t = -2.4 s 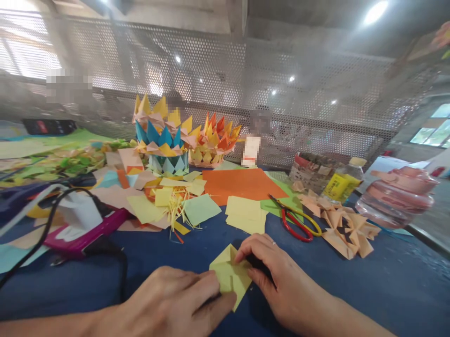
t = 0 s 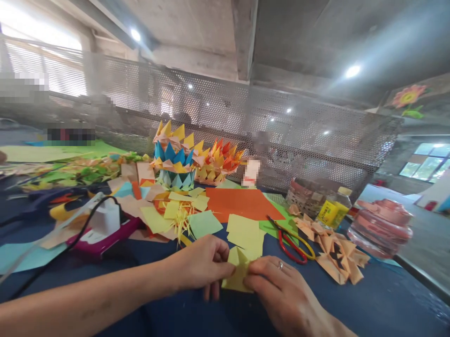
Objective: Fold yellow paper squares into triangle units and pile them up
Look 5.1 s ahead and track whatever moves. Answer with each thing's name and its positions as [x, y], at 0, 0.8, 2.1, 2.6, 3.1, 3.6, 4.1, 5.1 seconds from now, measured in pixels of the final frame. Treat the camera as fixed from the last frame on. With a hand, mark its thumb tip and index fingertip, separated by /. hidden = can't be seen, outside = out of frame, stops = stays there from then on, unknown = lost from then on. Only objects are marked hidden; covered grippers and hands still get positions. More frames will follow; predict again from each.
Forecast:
folded yellow paper unit: [239, 271] [231, 281] [228, 276] [231, 281] [230, 277] [230, 278] [232, 281] [236, 279]
left hand: [236, 273]/[230, 272] [225, 297]/[226, 307] [218, 278]/[222, 289] unknown
right hand: [257, 281]/[245, 290] [243, 299]/[233, 296] [239, 286]/[237, 293] [237, 286]/[240, 296] [237, 285]/[241, 295] [235, 285]/[237, 284] [241, 289]/[238, 277] [256, 275]/[245, 254]

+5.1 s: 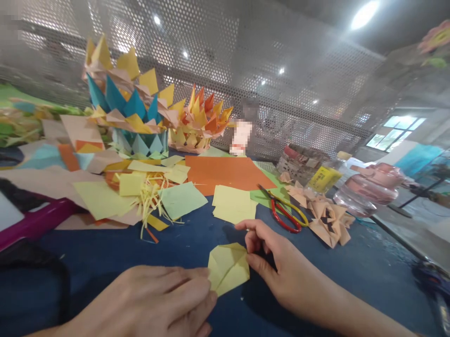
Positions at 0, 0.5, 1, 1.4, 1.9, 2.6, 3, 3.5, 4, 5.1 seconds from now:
folded yellow paper unit: [228, 268] [227, 269] [226, 272] [223, 274] [226, 294] [225, 295] [221, 282] [223, 283] [224, 274] [222, 281]
right hand: [251, 255]/[238, 233] [244, 268]/[236, 235] [241, 264]/[238, 269] [244, 273]/[239, 262] [248, 278]/[237, 268] [242, 302]/[244, 289] [235, 293]/[237, 307] [235, 298]/[240, 307] [233, 291]/[244, 298] [245, 289]/[247, 292]

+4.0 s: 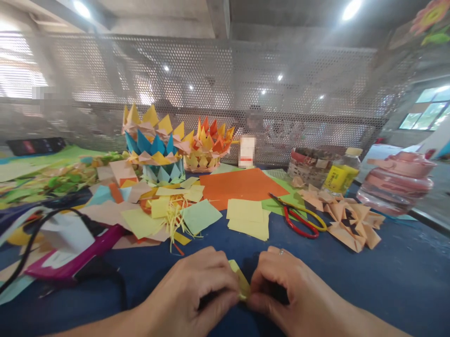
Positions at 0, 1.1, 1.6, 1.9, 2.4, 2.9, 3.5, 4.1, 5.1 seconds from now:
folded yellow paper unit: [239, 280] [239, 287] [233, 275] [231, 278] [231, 280] [232, 281] [228, 296] [236, 284] [239, 280]
left hand: [235, 289]/[239, 306] [226, 276]/[230, 282] [231, 278]/[239, 269] unknown
right hand: [250, 297]/[260, 302] [262, 295]/[261, 295] [263, 289]/[247, 306] [254, 286]/[254, 304] [262, 286]/[267, 309] [264, 289]/[279, 322] [267, 294]/[279, 318] [264, 282]/[251, 271] [260, 277]/[253, 294]

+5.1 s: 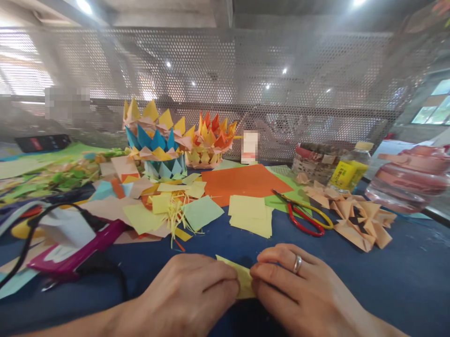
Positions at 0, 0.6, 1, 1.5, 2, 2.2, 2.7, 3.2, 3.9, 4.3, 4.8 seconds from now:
folded yellow paper unit: [240, 279] [242, 282] [243, 282] [242, 281] [244, 282] [243, 284] [237, 275] [235, 276] [242, 284] [241, 286] [243, 289]
left hand: [240, 286]/[236, 298] [234, 290]/[239, 304] [230, 278]/[234, 293] [227, 276]/[227, 289] [227, 274]/[228, 285] [225, 276]/[232, 278] [234, 293]/[247, 300] [223, 302]/[236, 296] [218, 284]/[232, 279] [221, 275]/[240, 266] [224, 277]/[240, 283]
right hand: [263, 276]/[256, 294] [255, 288]/[257, 305] [255, 287]/[262, 303] [260, 285]/[264, 299] [253, 286]/[244, 277] [252, 288]/[242, 278] [250, 285]/[251, 297] [252, 285]/[246, 293] [263, 267]/[242, 280] [254, 264]/[257, 275] [259, 267]/[256, 279]

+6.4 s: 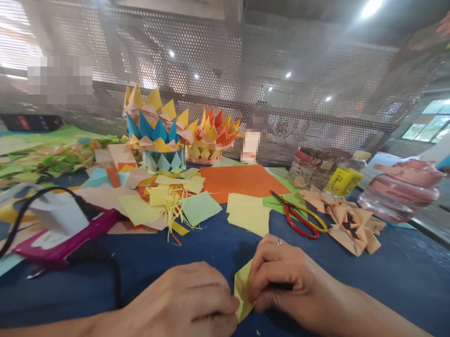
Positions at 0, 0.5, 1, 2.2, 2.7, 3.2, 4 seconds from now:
folded yellow paper unit: [243, 290] [241, 290] [241, 289] [245, 284] [245, 286] [254, 288] [254, 299]
right hand: [250, 300]/[255, 308] [248, 286]/[253, 295] [247, 284]/[251, 292] [254, 277]/[256, 278] [249, 279]/[256, 271] [254, 256]/[260, 247] [257, 272]/[263, 270]

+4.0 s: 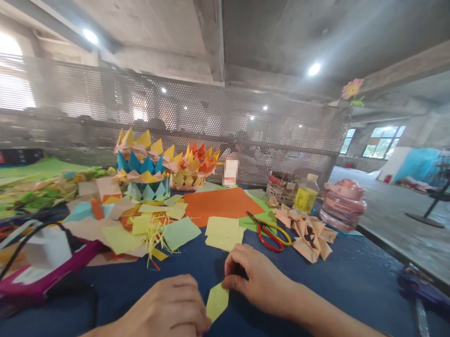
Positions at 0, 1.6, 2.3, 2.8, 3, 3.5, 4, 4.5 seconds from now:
folded yellow paper unit: [217, 301] [230, 241] [234, 234] [255, 226] [262, 232] [253, 228] hidden hidden
left hand: [200, 332]/outside [235, 256]/[224, 268] [227, 250]/[224, 260] [231, 264]/[222, 272] [227, 261]/[221, 268] [228, 258]/[221, 268] [222, 245]/[215, 258] [194, 225]/[196, 218]
right hand: [225, 282]/[230, 280] [235, 241]/[242, 254] [249, 222]/[247, 235] [247, 228]/[248, 227] [258, 229]/[258, 224] [258, 228]/[259, 223] [225, 220]/[226, 212] [225, 229]/[226, 223]

